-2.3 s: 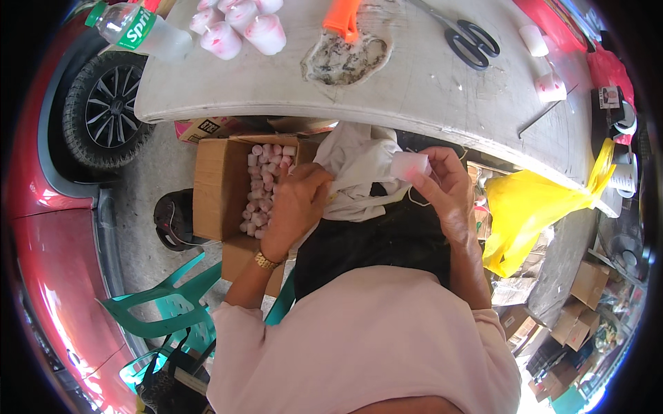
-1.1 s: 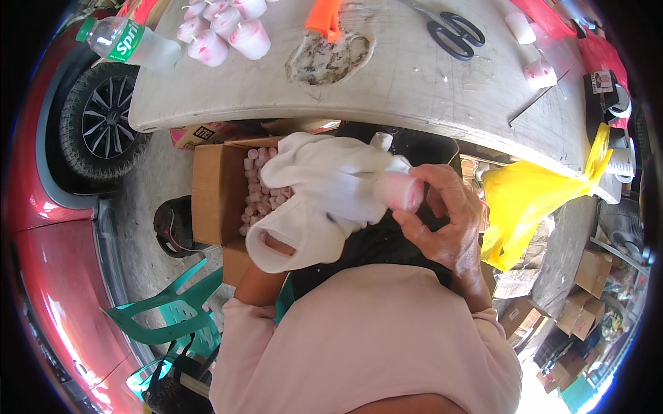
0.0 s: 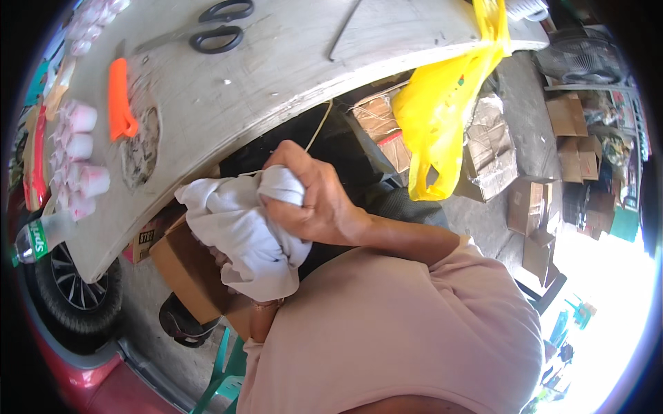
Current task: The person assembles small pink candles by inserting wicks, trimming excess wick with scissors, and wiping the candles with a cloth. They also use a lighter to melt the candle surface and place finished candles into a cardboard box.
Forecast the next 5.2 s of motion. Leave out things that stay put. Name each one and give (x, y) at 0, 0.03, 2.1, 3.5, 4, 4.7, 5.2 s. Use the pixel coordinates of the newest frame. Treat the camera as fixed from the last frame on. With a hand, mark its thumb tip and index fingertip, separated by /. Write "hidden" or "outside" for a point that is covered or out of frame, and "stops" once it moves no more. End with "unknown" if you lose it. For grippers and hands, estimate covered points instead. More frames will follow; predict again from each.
white wick string: (314, 135) (314, 135) (272, 195) (273, 178) (269, 179) (275, 193) (258, 198)
left hand: (258, 226)/(230, 203) (260, 225)/(231, 202) (205, 199)/(239, 159) (213, 189)/(246, 151) (232, 197)/(234, 166) (210, 201)/(227, 174) (206, 198)/(224, 164)
right hand: (265, 199)/(278, 179) (272, 199)/(284, 180) (289, 191)/(273, 188) (281, 184)/(275, 175) (280, 186)/(268, 170) (279, 194)/(270, 187) (263, 197)/(260, 195)

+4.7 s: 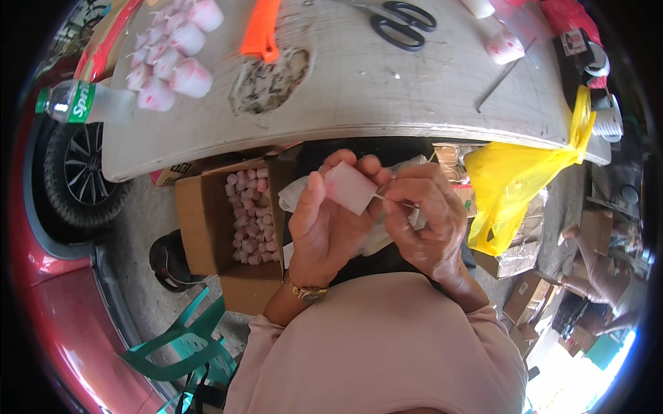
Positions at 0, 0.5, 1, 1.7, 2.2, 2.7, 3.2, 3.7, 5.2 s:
small pink candle: (350, 187) (348, 182) (342, 182) (331, 179) (332, 181) (347, 184) (350, 186) (349, 188) (333, 172)
white wick string: (383, 198) (367, 195) (373, 197) (371, 178) hidden hidden hidden hidden (633, 256)
thin metal rod: (504, 77) (504, 77) (504, 77) (504, 77) (504, 77) (504, 77) (504, 77) (504, 77) (601, 252)
left hand: (315, 173)/(346, 158) (309, 168)/(348, 148) (319, 185)/(340, 148) (312, 182)/(331, 144) (323, 188)/(329, 145) (356, 191)/(348, 150) (362, 196)/(353, 152) (362, 198)/(353, 153) (294, 155)/(337, 149)
right hand: (382, 200)/(387, 191) (368, 195)/(376, 193) (374, 196)/(379, 189) (379, 197)/(378, 186) (384, 191)/(379, 184) (395, 193)/(397, 190) (388, 189)/(388, 191) (390, 195)/(393, 193) (616, 269)/(612, 265)

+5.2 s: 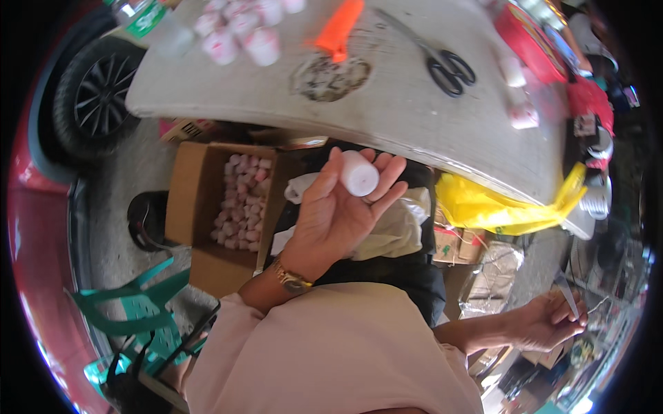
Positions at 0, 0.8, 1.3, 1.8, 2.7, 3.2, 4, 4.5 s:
small pink candle: (357, 173) (341, 170) (314, 167) (341, 175) (374, 194) (357, 196) (355, 214) (367, 226)
white wick string: (598, 305) (562, 255) hidden hidden hidden (394, 193) (385, 207) (387, 209)
thin metal rod: (568, 297) (431, 222) (461, 164) (479, 119) stops
left hand: (327, 148)/(369, 153) (322, 157)/(347, 145) (291, 152)/(316, 147) (313, 155)/(346, 159) (351, 169)/(384, 179) (347, 175)/(368, 170) (362, 186)/(369, 189) (391, 212)/(408, 204)
right hand: (581, 316)/(577, 311) (510, 277)/(500, 263) (568, 216)/(573, 207) (492, 196)/(503, 167) (483, 175)/(490, 163) (412, 219)/(413, 204) (390, 213)/(390, 201) (395, 202)/(401, 192)

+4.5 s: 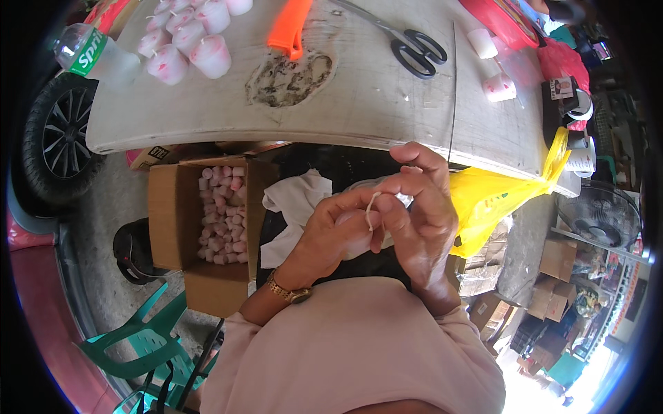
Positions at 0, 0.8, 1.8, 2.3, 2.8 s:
small pink candle: (352, 230) (302, 209) (321, 206) (345, 210) (311, 196)
white wick string: (371, 209) (335, 177) (346, 179) (393, 201) (351, 157)
black-handled scissors: (403, 41) (394, 34) (554, 113) (436, 143) (450, 169)
left hand: (375, 212)/(391, 199) (326, 185)/(335, 185) (326, 166)/(338, 163) (384, 212)/(387, 206) (341, 170)/(351, 163)
right hand: (378, 201)/(383, 190) (420, 54)/(414, 39) (535, 146)/(529, 82) (391, 187)/(419, 134) (405, 215)/(442, 159)

